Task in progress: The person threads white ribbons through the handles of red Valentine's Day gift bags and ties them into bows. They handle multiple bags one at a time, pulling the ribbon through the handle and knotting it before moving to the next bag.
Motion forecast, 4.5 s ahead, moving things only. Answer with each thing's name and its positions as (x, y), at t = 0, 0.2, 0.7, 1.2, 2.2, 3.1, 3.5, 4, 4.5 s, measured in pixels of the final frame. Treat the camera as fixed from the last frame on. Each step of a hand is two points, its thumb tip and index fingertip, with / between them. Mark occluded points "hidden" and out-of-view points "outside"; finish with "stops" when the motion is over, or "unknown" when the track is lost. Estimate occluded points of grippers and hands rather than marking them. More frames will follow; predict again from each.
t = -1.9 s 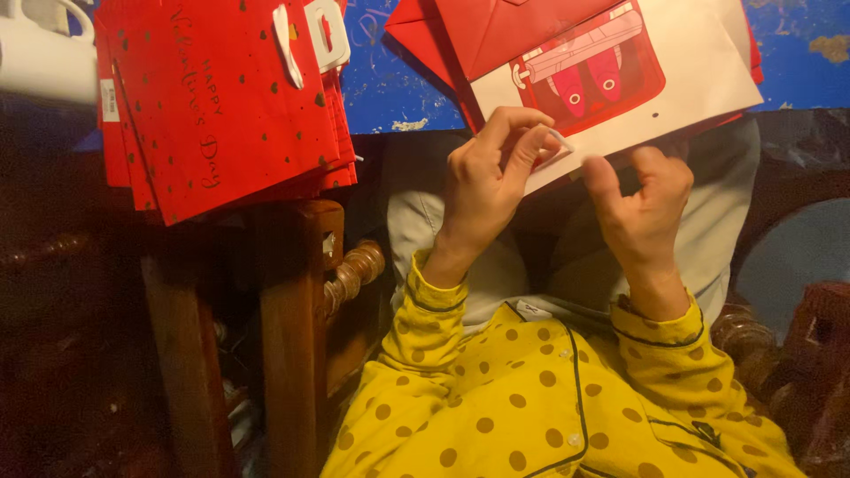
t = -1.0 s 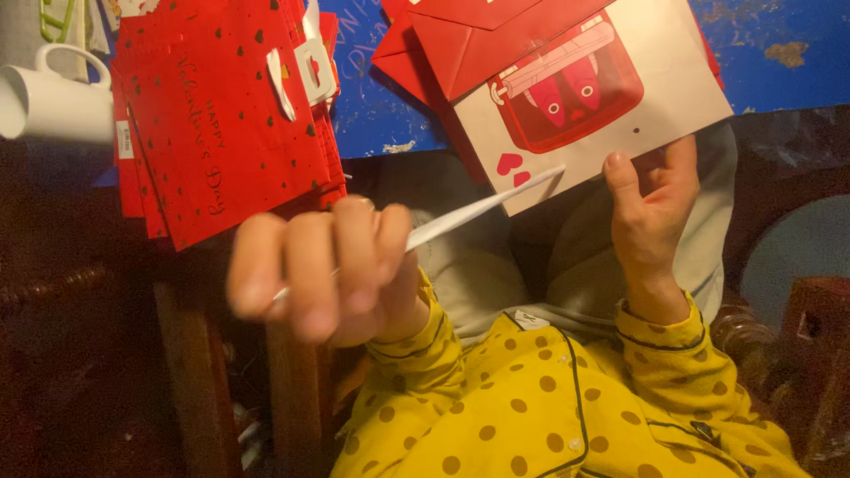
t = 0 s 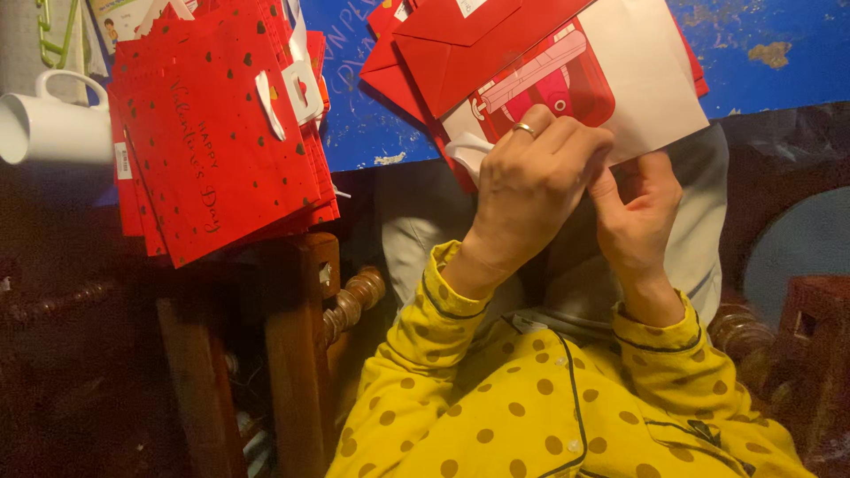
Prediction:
cream and red sardine-tin gift bag: (551, 77) (550, 74) (553, 85) (555, 93) (552, 75) (530, 52) (519, 66) (502, 62) (556, 64)
white ribbon: (465, 149) (463, 147) (541, 135) (687, 156) (716, 135) (571, 121) (571, 121) (591, 115) (588, 108)
left hand: (596, 151)/(595, 148) (598, 153)/(599, 146) (535, 145)/(527, 130) (533, 154)/(525, 142) (572, 180)/(557, 136) (526, 137)/(526, 103) (536, 149)/(534, 113) (516, 133)/(513, 106) (543, 165)/(550, 139)
right hand: (592, 165)/(608, 154) (610, 178)/(617, 156) (627, 164)/(627, 161) (787, 180)/(770, 171) (776, 182)/(771, 175) (663, 180)/(652, 159) (564, 184)/(588, 130) (619, 158)/(622, 99) (590, 144)/(567, 113)

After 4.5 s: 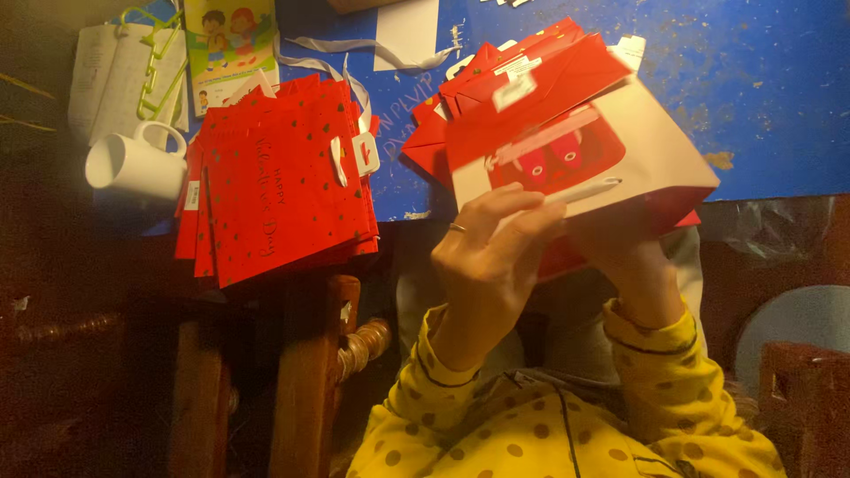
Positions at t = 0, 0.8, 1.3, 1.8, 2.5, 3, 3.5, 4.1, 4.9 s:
cream and red sardine-tin gift bag: (558, 149) (573, 163) (587, 155) (544, 170) (546, 159) (546, 159) (527, 164) stops
white ribbon: (372, 46) (372, 46) (372, 46) (368, 48) (605, 235) (668, 270) (640, 296) (580, 214) (569, 205)
left hand: (546, 224)/(553, 201) (614, 257)/(597, 215) (437, 55)/(428, 10) (460, 48)/(453, 48) (591, 262)/(592, 247) (599, 244)/(586, 220) (619, 225)/(578, 140) (566, 223)/(560, 177) (561, 217)/(558, 211)
right hand: (584, 222)/(565, 195) (636, 211)/(681, 161) (693, 189)/(727, 142) (592, 217)/(610, 176) (740, 218)/(713, 215) (832, 212)/(824, 208) (714, 287)/(715, 283) (593, 232)/(599, 221) (591, 222)/(595, 218)

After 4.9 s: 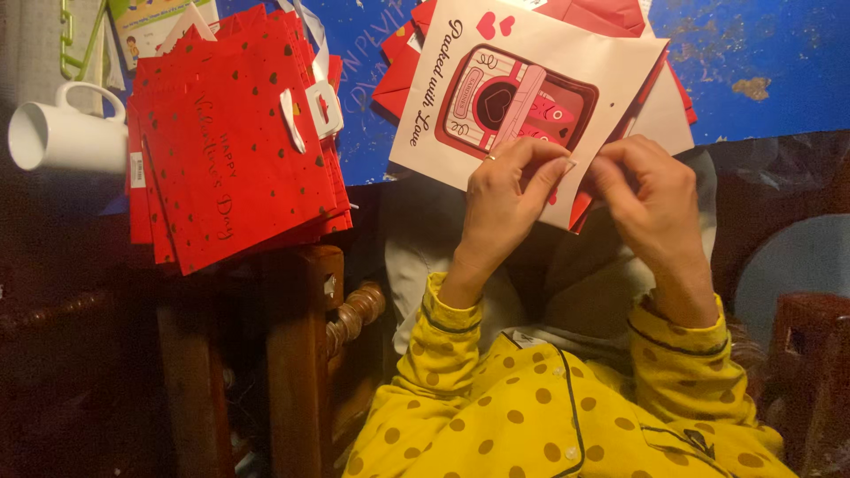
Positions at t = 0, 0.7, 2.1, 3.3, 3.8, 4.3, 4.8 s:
cream and red sardine-tin gift bag: (525, 104) (525, 105) (527, 104) (502, 122) (502, 120) (509, 118) (509, 118)
white ribbon: (574, 162) (527, 155) (464, 149) (534, 126) (506, 95) (567, 88) (656, 89)
left hand: (561, 164)/(558, 157) (468, 139)/(483, 130) (593, 111)/(591, 96) (526, 110)/(525, 84) (439, 81)/(457, 63) (469, 78)/(493, 45) (528, 96)/(546, 71)
right hand: (594, 168)/(599, 162) (593, 164)/(599, 163) (592, 164)/(621, 102) (602, 98)/(602, 91) (609, 96)/(609, 86) (710, 85)/(707, 85) (817, 93)/(798, 83)

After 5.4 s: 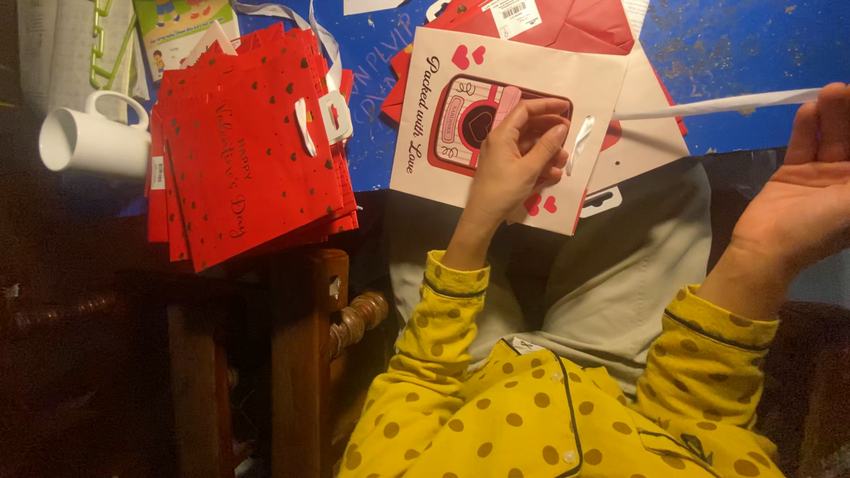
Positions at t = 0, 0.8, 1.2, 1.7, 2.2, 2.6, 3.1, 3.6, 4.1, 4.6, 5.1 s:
cream and red sardine-tin gift bag: (509, 129) (523, 103) (501, 103) (539, 105) (548, 110) (531, 95) (533, 82) (504, 82) (475, 56) (498, 106) (495, 114)
white ribbon: (711, 105) (589, 112) (555, 109) (555, 109) hidden hidden hidden hidden hidden hidden hidden
white ribbon: hidden hidden hidden hidden hidden hidden hidden (346, 19) (301, 16) (488, 22) (552, 119)
left hand: (568, 124)/(568, 103) (580, 170)/(592, 109) (546, 170)/(561, 112) (620, 204)/(622, 135) (482, 181)/(461, 173) (473, 137)/(470, 122) (438, 160)/(420, 142) (533, 149)/(498, 111) (478, 146)/(442, 112) (507, 187)/(479, 152) (575, 179)/(561, 168)
right hand: outside (566, 163)/(556, 139) (579, 148)/(572, 132) (631, 162)/(636, 108) (631, 174)/(613, 166) (621, 172)/(591, 152) (411, 80)/(375, 32) (440, 55)/(420, 43) (360, 59)/(313, 29) (510, 30)/(510, 16) (596, 172)/(599, 161)

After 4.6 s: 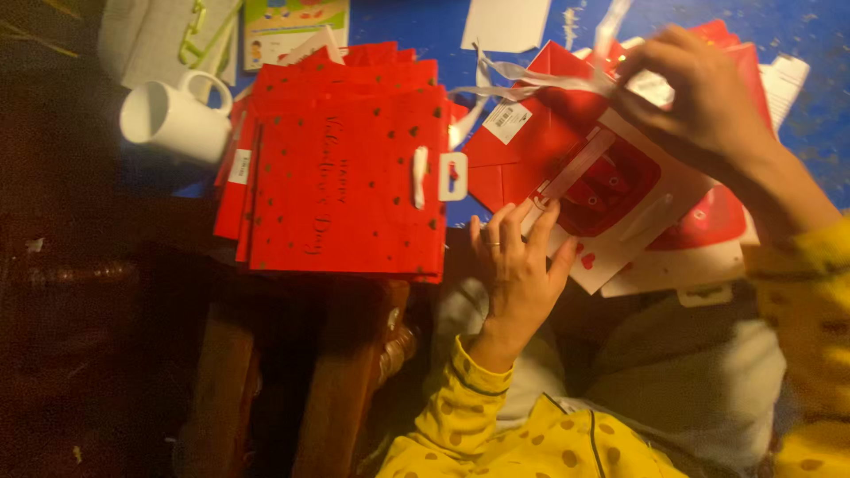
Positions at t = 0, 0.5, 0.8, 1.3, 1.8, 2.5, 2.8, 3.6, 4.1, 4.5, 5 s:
cream and red sardine-tin gift bag: (591, 166) (594, 176) (594, 176) (594, 176) (595, 175) (589, 161) (663, 180) (319, 187) (361, 132) stops
cream and red sardine-tin gift bag: (697, 199) (697, 199) (697, 199) (697, 199) (697, 199) (697, 199) (697, 199) (697, 199) (697, 199) (697, 199) (668, 176)
white ribbon: (591, 80) (641, 189) (615, 218) (602, 243) (625, 300) (654, 370) (669, 346) (709, 286) (698, 273) (683, 302) (651, 267)
left hand: (572, 244)/(553, 204) (657, 255)/(642, 240) (628, 256)/(637, 245) (653, 316)/(660, 303) (622, 301)/(628, 211) (564, 243)/(576, 206) (661, 324)/(667, 272) (419, 248)/(386, 212) (579, 253)/(582, 215) (646, 286)/(640, 238) (627, 233)/(628, 205)
right hand: (616, 94)/(620, 80) (681, 254)/(690, 244) (638, 301)/(647, 293) (662, 315)/(669, 302) unknown

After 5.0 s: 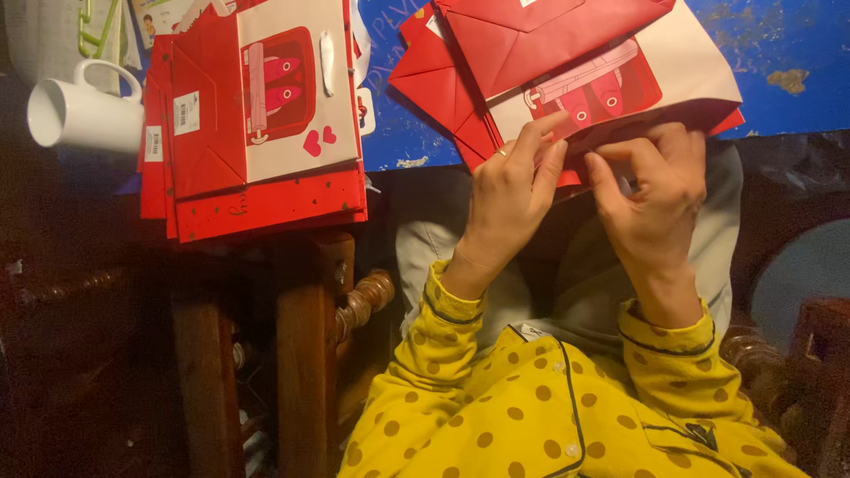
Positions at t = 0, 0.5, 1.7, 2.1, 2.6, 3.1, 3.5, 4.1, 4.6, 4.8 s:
cream and red sardine-tin gift bag: (584, 73) (587, 73) (586, 84) (578, 84) (573, 87) (575, 83) (580, 82) (573, 89) stops
white ribbon: (601, 176) (573, 151) (528, 157) (537, 173) (479, 164) (477, 154) (484, 139) (477, 154) (586, 106) (556, 102)
left hand: (562, 145)/(559, 115) (560, 149)/(563, 126) (445, 124)/(467, 116) (419, 144)/(444, 125) (346, 164)/(343, 118) (619, 134)/(617, 123) (619, 141)/(618, 131) (624, 139)/(623, 126) (566, 97)/(585, 69) (525, 65)/(539, 36)
right hand: (595, 161)/(606, 162) (595, 168)/(611, 171) (628, 168)/(637, 140) (638, 141)/(644, 126) (628, 148)/(638, 130) (627, 150)/(638, 131) (624, 149)/(629, 142) (643, 142)/(639, 137) (651, 138)/(643, 144) (659, 136)/(655, 140)

